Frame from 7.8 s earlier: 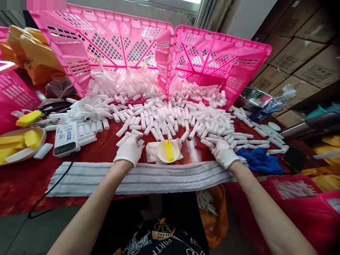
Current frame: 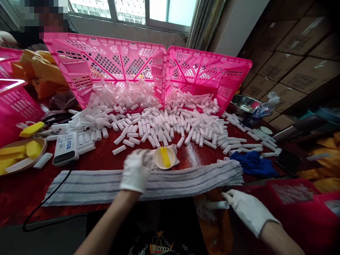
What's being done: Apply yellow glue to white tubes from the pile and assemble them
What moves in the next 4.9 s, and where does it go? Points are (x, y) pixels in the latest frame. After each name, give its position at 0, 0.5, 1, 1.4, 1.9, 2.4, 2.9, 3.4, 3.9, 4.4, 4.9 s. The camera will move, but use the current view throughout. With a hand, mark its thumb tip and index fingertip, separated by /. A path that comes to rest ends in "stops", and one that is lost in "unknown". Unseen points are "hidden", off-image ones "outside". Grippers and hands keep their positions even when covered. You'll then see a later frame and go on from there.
white plastic tube cap: (119, 149) (120, 147) (152, 149) (151, 150) (148, 153) (145, 162) (154, 170) (178, 186) hidden hidden hidden
white plastic tube: (181, 142) (178, 141) (168, 149) (168, 152) (169, 158) (169, 162) (169, 169) (186, 186) hidden hidden hidden
white plastic tube cap: (129, 143) (129, 143) (129, 143) (129, 143) (129, 143) (129, 143) (129, 143) (129, 143) (130, 141) (149, 151) (152, 150)
white plastic tube: hidden hidden hidden hidden hidden hidden hidden hidden hidden (194, 143) (169, 150)
left hand: (152, 158)/(150, 150) (130, 151)/(130, 147) (154, 151)/(152, 147) (154, 152)/(153, 149) (151, 154)/(147, 150) (152, 163)/(148, 156) (161, 170)/(160, 164) (176, 175)/(177, 179) (134, 144)/(135, 141) (150, 151)/(148, 147) (153, 151)/(152, 148)

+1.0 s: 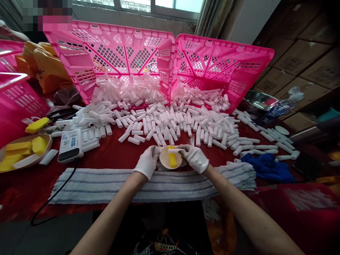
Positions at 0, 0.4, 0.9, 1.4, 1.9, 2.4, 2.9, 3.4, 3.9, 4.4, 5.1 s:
white plastic tube cap: (158, 149) (157, 150) (154, 153) (151, 164) (162, 176) (188, 194) hidden hidden hidden hidden hidden
white plastic tube: (176, 150) (175, 153) (176, 160) (176, 164) (177, 174) (197, 194) hidden hidden hidden hidden hidden
white plastic tube cap: (134, 141) (134, 141) (134, 141) (134, 141) (134, 141) (134, 141) (135, 139) (155, 151) stops
white plastic tube: hidden hidden hidden hidden hidden hidden hidden (202, 143) (176, 151) (175, 155) (175, 162)
left hand: (160, 151)/(157, 146) (160, 152)/(158, 149) (157, 155)/(152, 149) (157, 164)/(154, 157) (168, 174)/(166, 166) (185, 180)/(184, 183) (138, 143)/(140, 139) (156, 151)/(154, 146) (159, 151)/(157, 147) stops
right hand: (178, 150)/(176, 148) (179, 155)/(177, 152) (177, 163)/(177, 158) (178, 165)/(178, 159) (183, 167)/(182, 167) (201, 178)/(200, 189) unknown

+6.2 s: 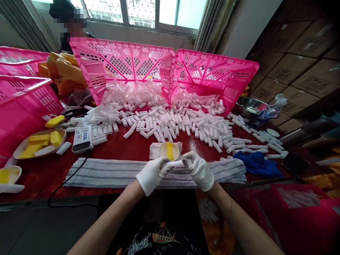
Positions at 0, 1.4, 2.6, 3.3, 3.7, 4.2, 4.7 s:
white plastic tube cap: (129, 133) (146, 139) (157, 145) (157, 145) (161, 152) (167, 178) (186, 181)
white plastic tube: hidden (200, 148) (173, 154) (173, 157) (178, 154) (176, 180) (194, 183)
left hand: (172, 164)/(171, 164) (150, 139)/(147, 137) (158, 146)/(157, 143) (159, 146)/(157, 143) (165, 154)/(165, 148) (173, 164)/(172, 180) (185, 174)/(182, 180)
right hand: (182, 159)/(182, 162) (199, 145)/(196, 145) (174, 155)/(173, 154) (173, 158)/(172, 157) (185, 152)/(182, 153) (179, 174)/(185, 180) (193, 172)/(193, 182)

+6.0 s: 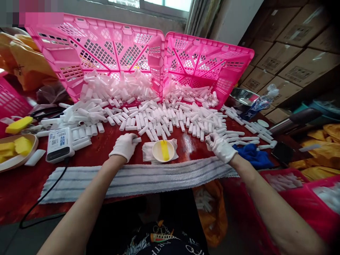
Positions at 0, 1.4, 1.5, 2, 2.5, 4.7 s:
white plastic tube cap: (136, 141) (146, 149) (147, 148) (148, 150) (146, 149) hidden
white plastic tube: (209, 141) (170, 148) (169, 148) (170, 153) (168, 159) hidden
left hand: (139, 141)/(138, 137) (149, 150)/(148, 145) (150, 150)/(149, 146) (150, 151)/(151, 146) (148, 152)/(147, 146) (141, 143)/(139, 139)
right hand: (201, 135)/(199, 136) (172, 149)/(170, 145) (172, 150)/(170, 146) (171, 155)/(169, 151) (169, 159)/(170, 160) (195, 133)/(198, 136)

